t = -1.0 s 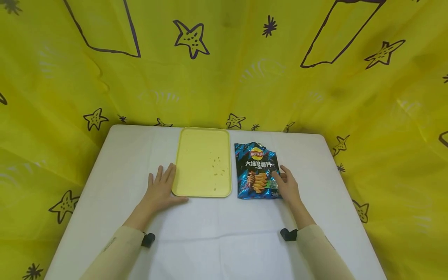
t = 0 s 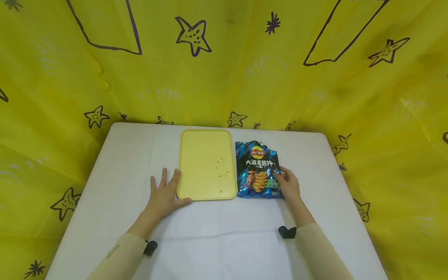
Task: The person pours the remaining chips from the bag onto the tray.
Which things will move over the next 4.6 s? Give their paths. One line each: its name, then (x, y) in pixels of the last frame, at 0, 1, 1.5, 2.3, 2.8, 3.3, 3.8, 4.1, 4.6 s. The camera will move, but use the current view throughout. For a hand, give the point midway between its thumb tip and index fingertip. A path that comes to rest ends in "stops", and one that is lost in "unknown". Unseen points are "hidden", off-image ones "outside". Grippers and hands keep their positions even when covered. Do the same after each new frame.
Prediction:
blue chip bag: (258, 170) (263, 170) (263, 166) (256, 163) (253, 161) (250, 159) (247, 155) (244, 153) (240, 158)
right hand: (282, 170) (289, 168) (288, 162) (281, 157) (277, 155) (274, 153) (268, 149) (263, 145) (251, 145)

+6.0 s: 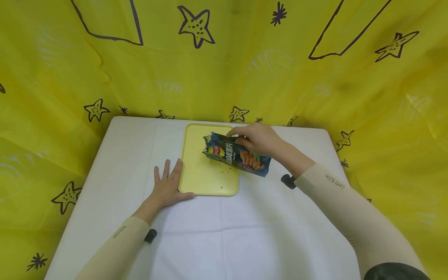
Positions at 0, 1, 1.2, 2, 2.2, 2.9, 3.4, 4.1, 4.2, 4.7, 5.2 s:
right hand: (235, 141) (232, 140) (231, 140) (229, 138) (228, 137) (228, 134) (224, 135) stops

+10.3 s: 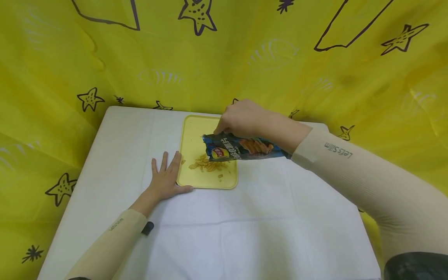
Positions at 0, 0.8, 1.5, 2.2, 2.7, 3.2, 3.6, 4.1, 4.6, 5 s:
blue chip bag: (242, 148) (239, 146) (240, 147) (243, 148) (238, 148) (233, 153) (228, 149) (229, 148) (223, 148) (224, 150)
right hand: (222, 133) (222, 134) (223, 134) (220, 133) (220, 132) (215, 130) (208, 133) (211, 129) (209, 135) (211, 137)

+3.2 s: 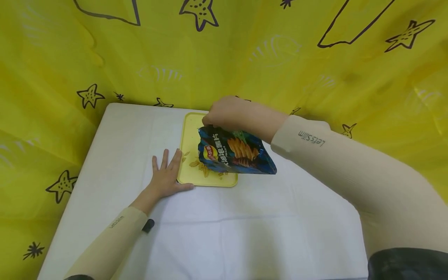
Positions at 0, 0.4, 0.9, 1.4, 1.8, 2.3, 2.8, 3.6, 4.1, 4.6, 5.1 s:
blue chip bag: (234, 151) (230, 147) (230, 146) (224, 146) (225, 148) (228, 146) (229, 142) (234, 143) (235, 142) (239, 141) (256, 148)
right hand: (216, 127) (210, 131) (213, 127) (211, 133) (212, 135) (213, 131) (214, 127) (219, 122) (220, 121) (226, 123) (276, 127)

